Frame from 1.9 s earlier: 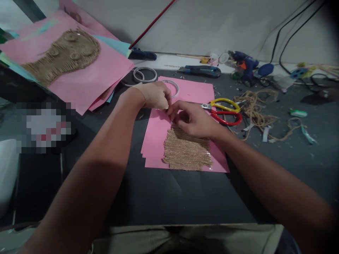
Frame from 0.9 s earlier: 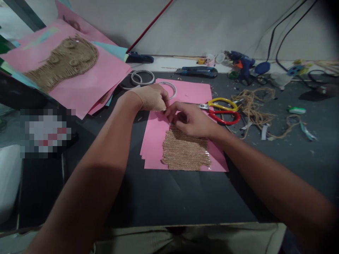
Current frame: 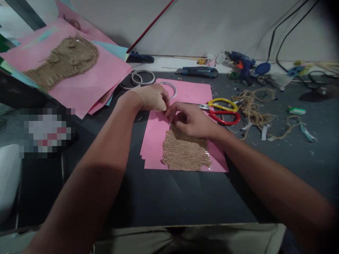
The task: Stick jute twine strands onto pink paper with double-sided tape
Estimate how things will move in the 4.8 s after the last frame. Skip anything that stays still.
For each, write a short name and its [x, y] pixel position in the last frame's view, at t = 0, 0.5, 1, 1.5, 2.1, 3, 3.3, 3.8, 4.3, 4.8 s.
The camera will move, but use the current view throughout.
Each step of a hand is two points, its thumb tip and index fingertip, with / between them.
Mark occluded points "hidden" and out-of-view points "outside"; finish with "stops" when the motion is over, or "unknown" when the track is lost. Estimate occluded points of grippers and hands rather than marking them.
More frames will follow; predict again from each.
left hand: [160, 110]/[167, 110] [161, 111]/[167, 110] [160, 111]/[167, 110] [161, 111]/[168, 110] [160, 111]/[167, 110] [161, 112]/[167, 110] [162, 112]/[167, 110] [163, 113]/[167, 110] [165, 115]/[168, 110] [166, 114]/[167, 109]
right hand: [179, 125]/[167, 118] [179, 125]/[167, 118] [179, 125]/[167, 118] [178, 125]/[167, 118] [175, 125]/[168, 119] [170, 125]/[169, 118] [171, 125]/[169, 118] [173, 119]/[171, 117] [175, 123]/[170, 125] [174, 123]/[169, 124]

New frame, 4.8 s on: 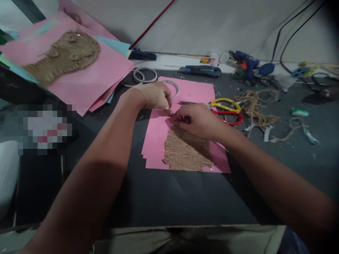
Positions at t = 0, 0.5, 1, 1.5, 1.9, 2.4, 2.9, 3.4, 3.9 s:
right hand: [176, 122]/[170, 123] [176, 123]/[171, 123] [175, 124]/[172, 124] [177, 125]/[173, 124] [176, 124]/[177, 127] [177, 125]/[176, 124] [176, 125]/[175, 124] [178, 126]/[176, 126] [177, 122]/[175, 119]

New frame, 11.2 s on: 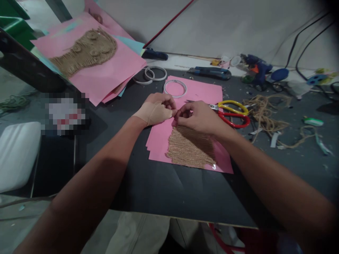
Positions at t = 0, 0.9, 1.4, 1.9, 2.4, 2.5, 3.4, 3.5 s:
right hand: [177, 122]/[177, 121] [177, 123]/[177, 121] [180, 121]/[178, 119] [184, 121]/[180, 118] [183, 118]/[181, 114] [182, 118]/[181, 114] [178, 123]/[179, 117] [177, 123]/[179, 117]

